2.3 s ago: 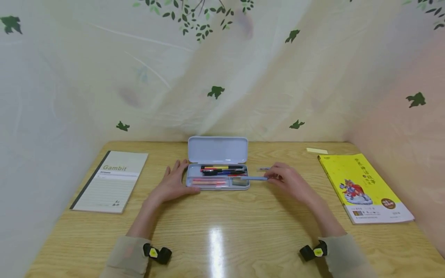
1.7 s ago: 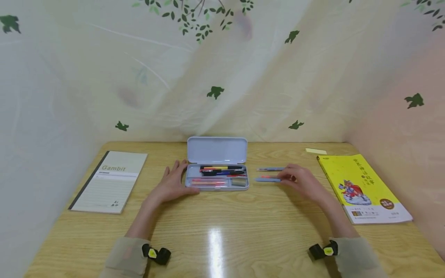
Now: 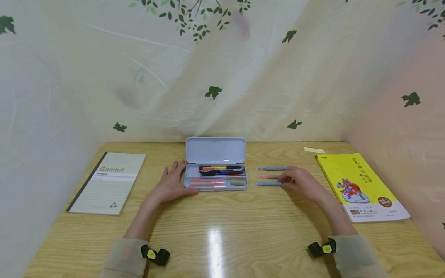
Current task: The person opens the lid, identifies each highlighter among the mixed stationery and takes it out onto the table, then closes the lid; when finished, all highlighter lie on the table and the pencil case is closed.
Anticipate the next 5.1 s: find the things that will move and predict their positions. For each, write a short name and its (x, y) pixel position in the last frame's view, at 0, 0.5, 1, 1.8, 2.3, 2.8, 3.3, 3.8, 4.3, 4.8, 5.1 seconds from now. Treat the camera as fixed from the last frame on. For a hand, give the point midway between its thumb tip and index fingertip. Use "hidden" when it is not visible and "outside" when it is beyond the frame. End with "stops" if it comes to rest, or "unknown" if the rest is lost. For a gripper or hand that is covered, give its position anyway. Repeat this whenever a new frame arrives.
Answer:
right hand: (281, 184) (280, 185) (281, 185) (263, 173) (223, 174) (210, 181) (211, 185) stops

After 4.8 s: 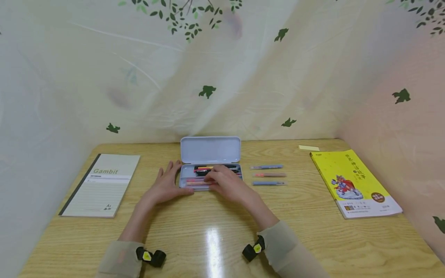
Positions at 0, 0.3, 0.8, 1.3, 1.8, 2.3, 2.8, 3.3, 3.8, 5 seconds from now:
peach highlighter: (201, 183) (201, 183) (203, 183) (205, 182) (228, 178) (257, 182) (267, 188) (268, 191) stops
right hand: (207, 185) (208, 184) (209, 184) (213, 182) (236, 180) (263, 182) (273, 188) (275, 191) stops

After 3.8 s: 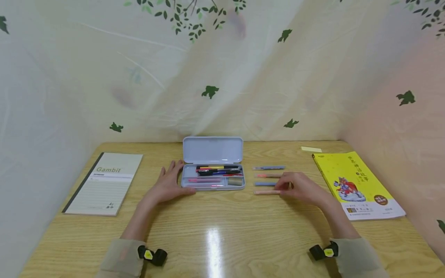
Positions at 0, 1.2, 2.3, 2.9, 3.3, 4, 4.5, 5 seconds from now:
right hand: (278, 193) (279, 194) (243, 173) (211, 176) (210, 182) (210, 186) stops

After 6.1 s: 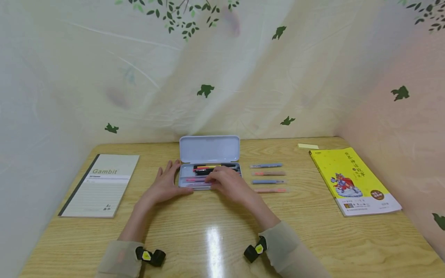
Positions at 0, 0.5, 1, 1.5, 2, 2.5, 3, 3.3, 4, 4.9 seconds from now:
purple highlighter with pink cap: (202, 184) (211, 182) (242, 184) (264, 188) (270, 195) stops
right hand: (209, 184) (218, 181) (248, 184) (269, 189) (275, 195) (275, 198) (276, 200) (276, 200) (276, 200) (273, 197)

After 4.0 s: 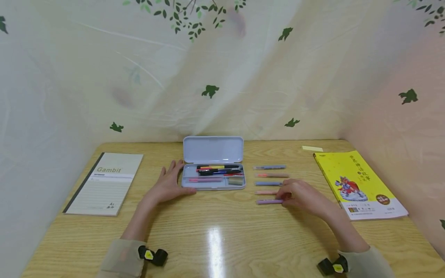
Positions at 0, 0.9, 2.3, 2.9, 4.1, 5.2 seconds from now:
right hand: (279, 202) (277, 199) (208, 182) (211, 184) stops

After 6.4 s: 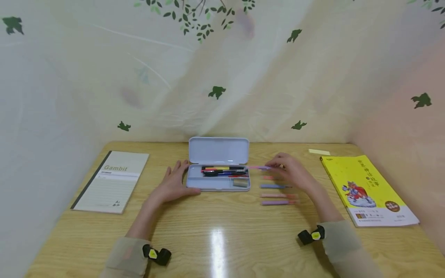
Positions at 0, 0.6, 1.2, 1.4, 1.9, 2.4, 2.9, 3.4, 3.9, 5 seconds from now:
pink and lavender highlighter: (262, 168) (273, 162) stops
right hand: (268, 169) (279, 163) (279, 163) (278, 164) (279, 164) (280, 163) (276, 156) (255, 141) (243, 140) (235, 153)

